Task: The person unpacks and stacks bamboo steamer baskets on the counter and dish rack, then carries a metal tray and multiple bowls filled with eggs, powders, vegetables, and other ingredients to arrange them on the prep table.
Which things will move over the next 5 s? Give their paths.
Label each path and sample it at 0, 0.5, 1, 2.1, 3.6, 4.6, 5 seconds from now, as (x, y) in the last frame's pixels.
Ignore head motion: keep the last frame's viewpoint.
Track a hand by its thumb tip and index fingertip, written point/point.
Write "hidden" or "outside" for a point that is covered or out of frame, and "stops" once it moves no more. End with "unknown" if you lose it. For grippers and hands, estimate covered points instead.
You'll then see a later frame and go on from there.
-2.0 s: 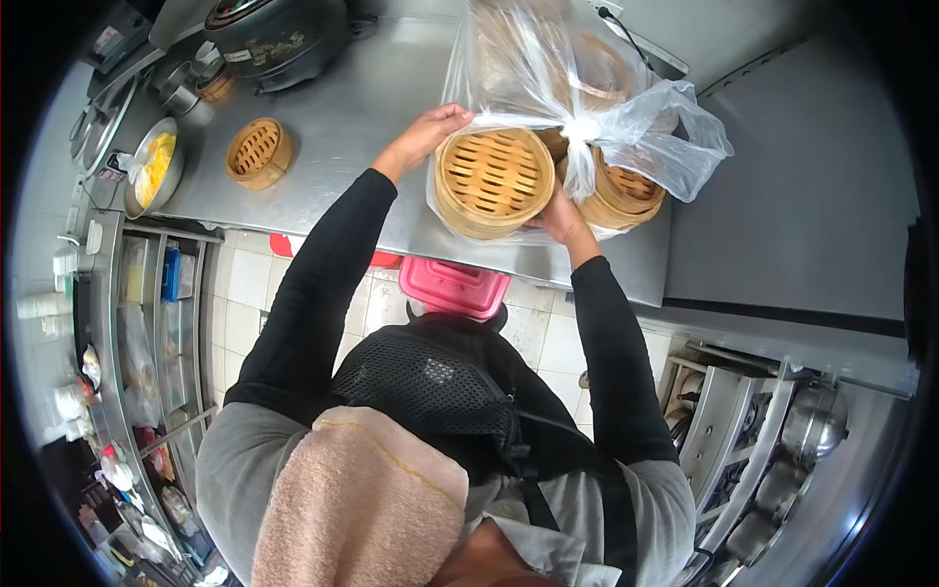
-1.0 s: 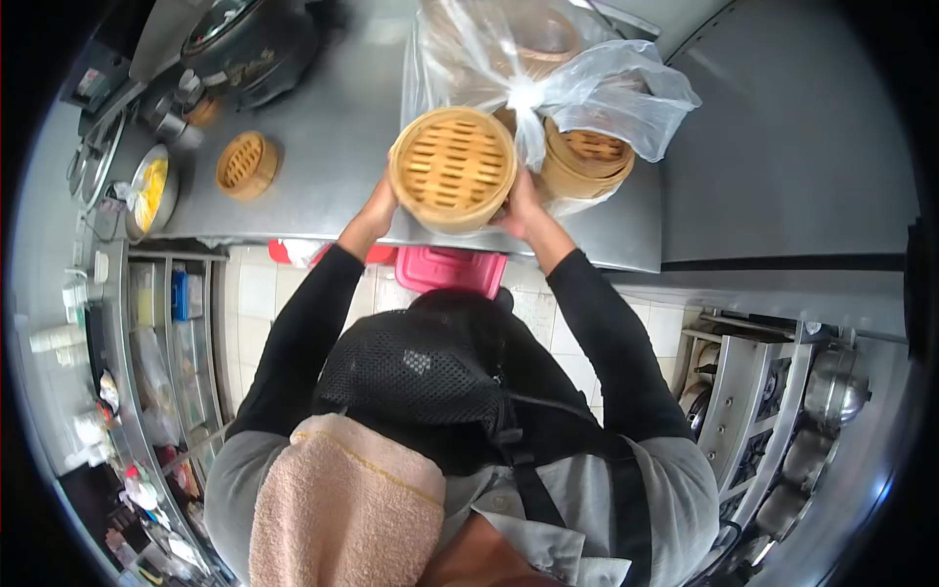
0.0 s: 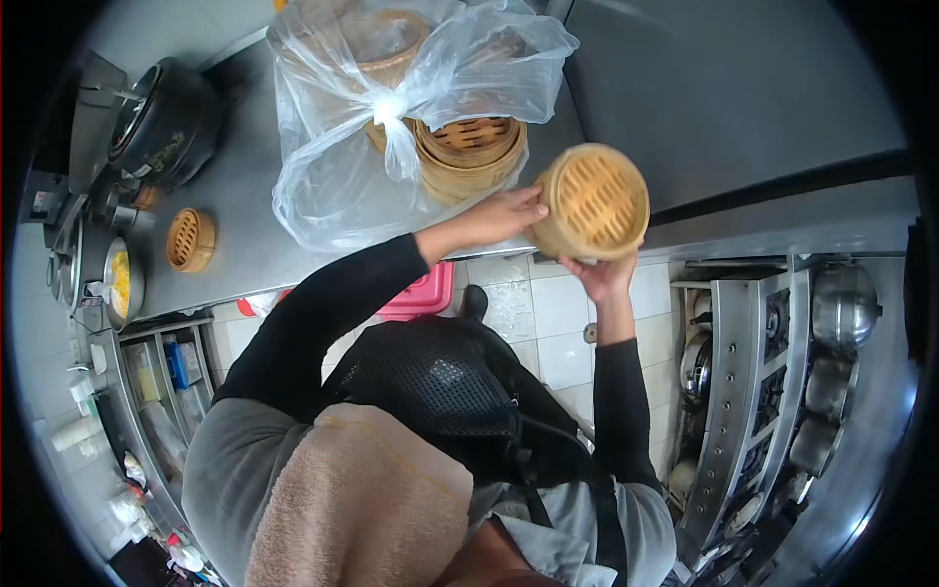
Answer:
clear plastic bag: (389, 117) (389, 117) (389, 117) (389, 117) (389, 117) (389, 117) (356, 111)
stack of pale bamboo steamers: (591, 204) (564, 102) stops
brown bamboo steamer basket: (469, 139) (482, 105) (224, 209) (253, 236) (249, 223) stops
short stack of pale bamboo steamers: (469, 173) (469, 173) (485, 157) (589, 60) (597, 51) stops
pale bamboo steamer basket: hidden hidden hidden (454, 168) outside (619, 17) (619, 17)
golden bamboo steamer basket: (191, 239) (191, 239) (191, 239) (191, 239) (167, 239) (188, 231) (198, 223)
left hand: (541, 212)/(546, 197) (453, 113)/(449, 99) (215, 248)/(211, 241) (280, 269)/(268, 252) (180, 254)/(168, 254) (199, 252)/(189, 251) (198, 245)/(193, 244)
right hand: (639, 231)/(600, 218) (478, 208)/(491, 179) (504, 221)/(523, 170) (575, 98)/(591, 66) (646, 28)/(649, 9) (447, 222)/(446, 216) (427, 19)/outside

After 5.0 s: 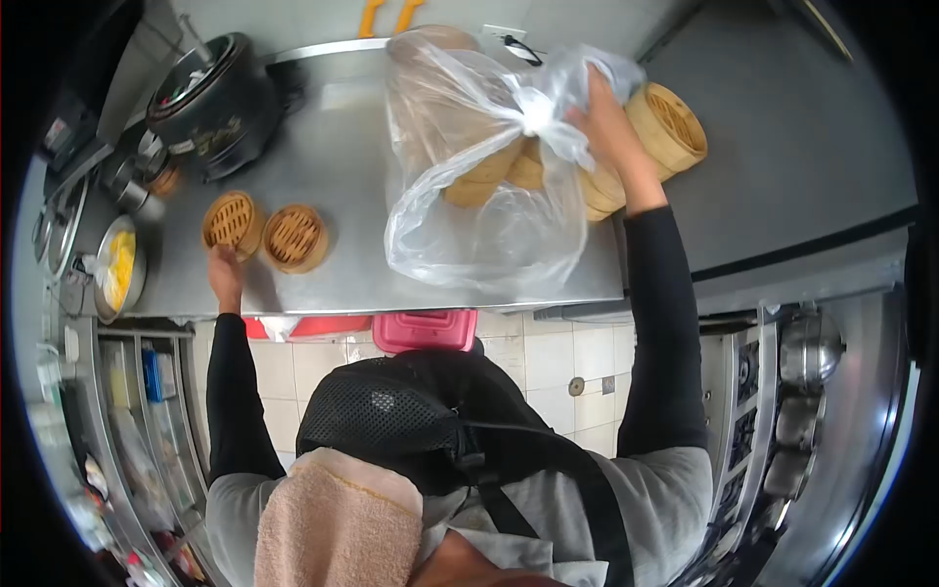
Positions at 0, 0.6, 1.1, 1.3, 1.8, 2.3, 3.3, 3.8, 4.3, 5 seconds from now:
clear plastic bag: (496, 161) (511, 129) (514, 81) (505, 81) (447, 98) (420, 104) (412, 126) stops
stack of brown bamboo steamers: hidden (491, 114) (491, 114) (491, 114) (491, 114) (491, 114) (404, 128) (404, 126) (427, 130) (637, 226)
left hand: (232, 249)/(225, 247) (503, 101)/(488, 58) (481, 45)/(443, 45) (469, 70)/(444, 50) (398, 51)/(387, 47) (491, 201)/(498, 144) (357, 109)/(361, 114) (352, 103)/(377, 115) (395, 154)/(416, 159) (600, 211)/(594, 218)
right hand: (570, 106)/(589, 64) (525, 184)/(530, 150) (560, 98)/(579, 95) (543, 98)/(547, 106) (501, 124)/(514, 103) (505, 108)/(497, 114) (447, 128)/(436, 148) (449, 126)/(432, 149) (504, 130)/(467, 143) (664, 261)/(639, 249)

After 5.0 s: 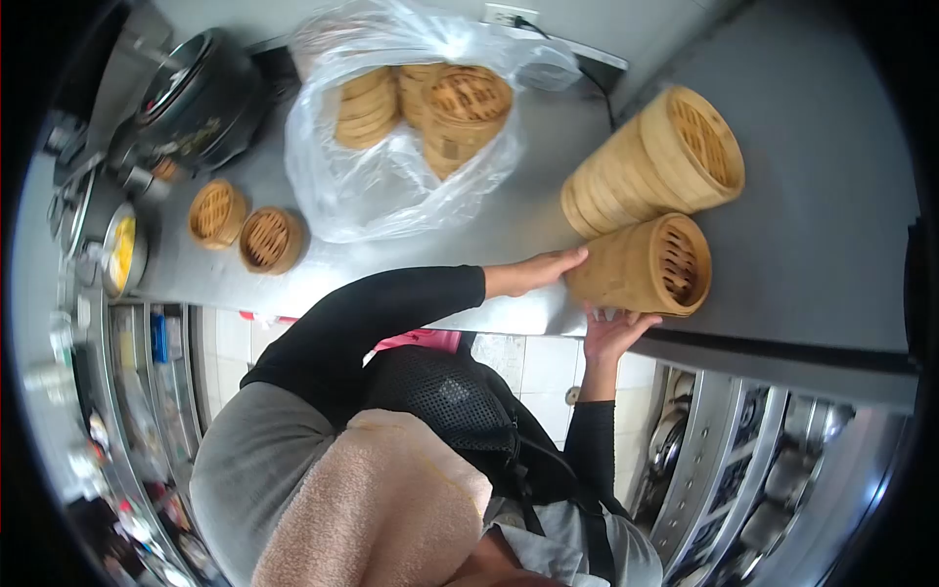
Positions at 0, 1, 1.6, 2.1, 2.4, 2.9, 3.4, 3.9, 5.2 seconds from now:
brown bamboo steamer basket: (271, 241) (272, 239) (437, 300) (634, 292) (639, 280) (639, 280) (639, 280) (639, 280) hidden
golden bamboo steamer basket: (217, 214) (217, 214) (217, 214) (217, 214) (217, 214) (215, 212) (231, 237) stops
stack of brown bamboo steamers: (641, 266) (646, 202) stops
short stack of brown bamboo steamers: (467, 112) (475, 122) (615, 306) (612, 287) stops
short stack of brown bamboo steamers: hidden hidden (454, 126) (454, 126) (454, 126) (454, 126) (461, 132) (415, 162) (665, 281)
left hand: (587, 251)/(587, 251) (267, 291)/(260, 269) (412, 357)/(418, 344) (621, 328)/(634, 320) (574, 331)/(599, 304) (219, 238)/(208, 221) (234, 281)/(219, 261) (290, 319)/(267, 294) (314, 336)/(311, 327)
right hand: (661, 318)/(640, 292) (440, 194)/(467, 156) (593, 344)/(612, 330) (595, 343)/(599, 338) (596, 321)/(593, 315) (501, 321)/(505, 316) (435, 155)/(446, 141) (419, 231)/(455, 160) (392, 80)/(396, 63)

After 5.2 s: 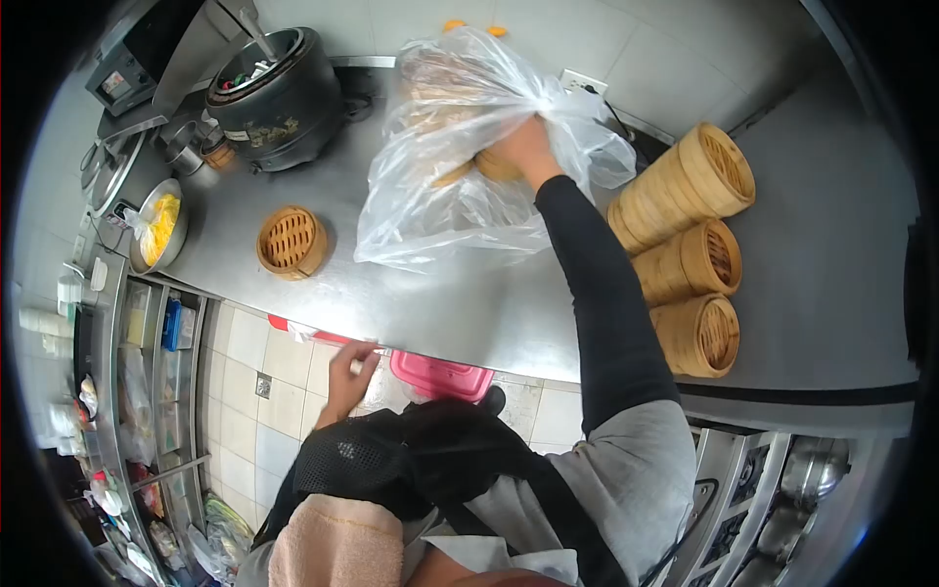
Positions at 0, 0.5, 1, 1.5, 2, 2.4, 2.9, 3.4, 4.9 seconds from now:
clear plastic bag: (462, 154) (473, 163) (491, 218) (491, 218) (491, 218) (498, 218) (480, 190) (447, 123) (479, 204)
brown bamboo steamer basket: (500, 161) (492, 161) (646, 304) (735, 261) (745, 248) stops
bamboo steamer with perforated metal base: hidden hidden (459, 360) (444, 330) (614, 344) (731, 338) stops
brown bamboo steamer basket: hidden hidden hidden hidden hidden hidden (496, 154) (484, 165) (793, 355)
left hand: (376, 357)/(373, 348) (422, 259)/(429, 250) (460, 369)/(476, 344) (447, 306)/(448, 298) (617, 329)/(622, 304) (517, 266)/(516, 243) (507, 73)/(500, 64) (415, 60)/(425, 12) (390, 328)/(387, 299)
right hand: (490, 129)/(494, 114) (495, 172)/(502, 151) (627, 355)/(657, 315) (741, 287)/(750, 263) (618, 412)/(634, 394) (721, 383)/(739, 369) (485, 282)/(472, 248) (488, 153)/(501, 129) (773, 402)/(802, 365)

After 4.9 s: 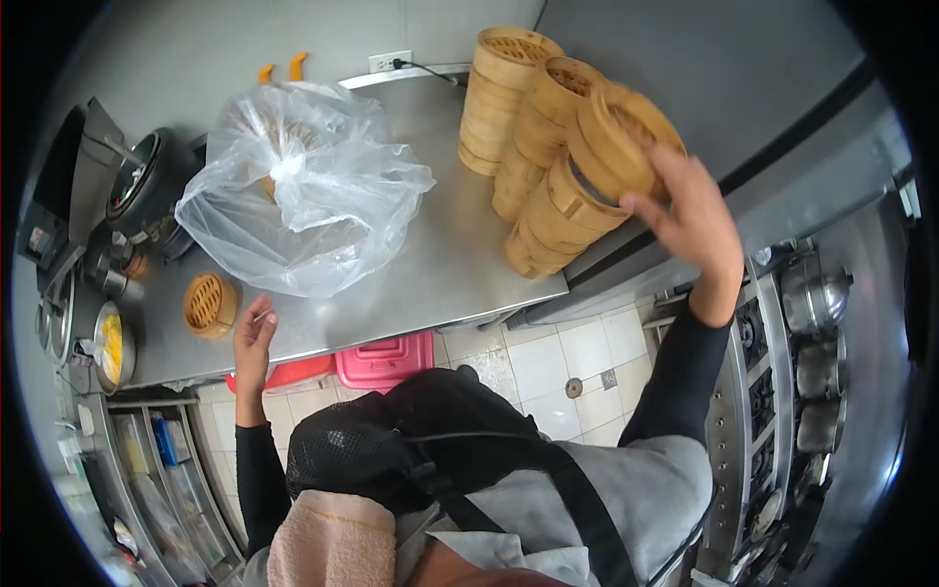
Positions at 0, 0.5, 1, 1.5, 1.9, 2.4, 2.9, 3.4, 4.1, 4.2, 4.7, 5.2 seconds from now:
clear plastic bag: (301, 191) (280, 186) (243, 141) (275, 161) (274, 193) stops
brown bamboo steamer basket: (627, 141) (618, 159) stops
brown bamboo steamer basket: (210, 125) (210, 125) (210, 125) (259, 113) (247, 146) (326, 159) (433, 241) (430, 261) stops
stack of brown bamboo steamers: (288, 167) (288, 167) (288, 167) (288, 167) (275, 189) (287, 196) (297, 197) (324, 198) (204, 184) (201, 176) (378, 165) (456, 201)
left hand: (272, 319)/(266, 299) (249, 205)/(243, 199) (200, 180)/(178, 166) (266, 247)/(254, 238) (232, 177)/(226, 179) (242, 191)/(249, 196) (256, 200)/(253, 191) (254, 220)/(280, 229) (128, 189)/(149, 185) (118, 180)/(134, 174) (261, 167)/(305, 165) (396, 171)/(421, 184)
right hand: (631, 196)/(632, 137) (396, 258)/(386, 217) (306, 61)/(315, 41) (242, 123)/(255, 97) (268, 169)/(242, 138) (350, 197)/(324, 156) (425, 268)/(412, 250) (345, 170)/(338, 200) (222, 137)/(203, 190) (214, 131)/(194, 182) (411, 145)/(371, 184) (501, 197)/(468, 214)

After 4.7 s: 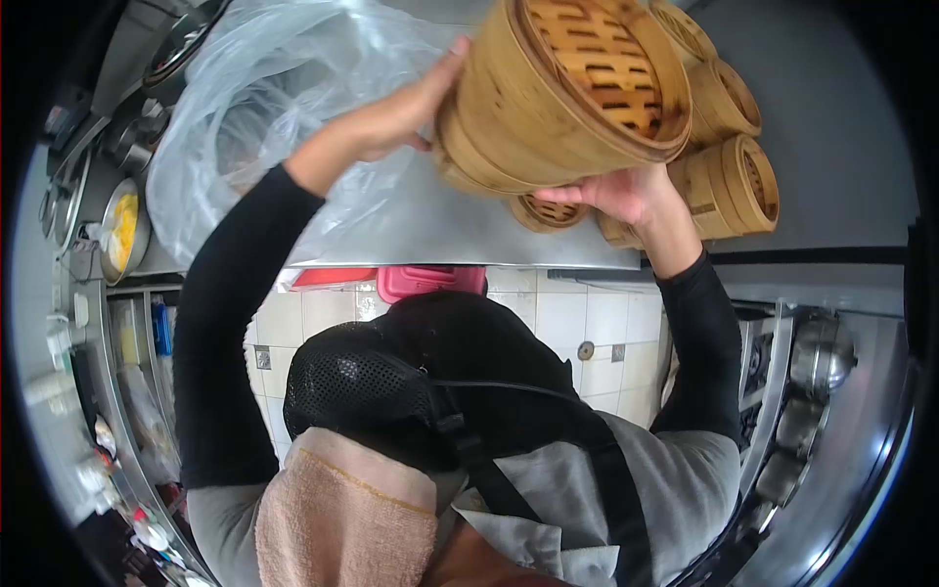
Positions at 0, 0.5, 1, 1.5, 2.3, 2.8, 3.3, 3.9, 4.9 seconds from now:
clear plastic bag: (271, 132) (271, 132) (271, 171) (267, 94) (297, 89) stops
stack of pale bamboo steamers: (609, 59) (609, 59) (609, 59) (609, 59) (609, 59) (609, 59) (609, 59) (616, 100) (641, 97)
short stack of pale bamboo steamers: (656, 52) (656, 52) (656, 52) (656, 52) (656, 52) (656, 52) (656, 52) (609, 67) (600, 93)
pale bamboo steamer basket: (685, 32) (685, 32) (685, 32) (685, 32) (685, 32) (685, 32) (682, 35) (615, 41) (591, 81)
golden bamboo steamer basket: (256, 190) (256, 190) (256, 190) (256, 190) (318, 133) (616, 57) outside outside (695, 38)
brown bamboo steamer basket: (549, 207) (549, 207) (549, 207) (549, 207) (549, 207) (533, 156) (500, 91) (498, 69) (634, 98)
stack of brown bamboo steamers: (560, 95) (595, 155) (575, 104) (575, 104) (575, 104) (567, 113) (509, 44) (508, 28) (661, 68)
left hand: (458, 42)/(475, 61) (558, 105)/(561, 124) (317, 248)/(284, 234) (297, 233)/(278, 189) (263, 233)/(246, 192) (598, 78)/(597, 54) (508, 19)/outside outside (666, 28)/(694, 19)
right hand: (627, 100)/(554, 114) (647, 173)/(600, 171) (507, 166)/(493, 173) (387, 30)/(402, 4) (521, 217)/(525, 187) (536, 158)/(585, 146) outside (598, 80)/(592, 33) (579, 120)/(589, 63)

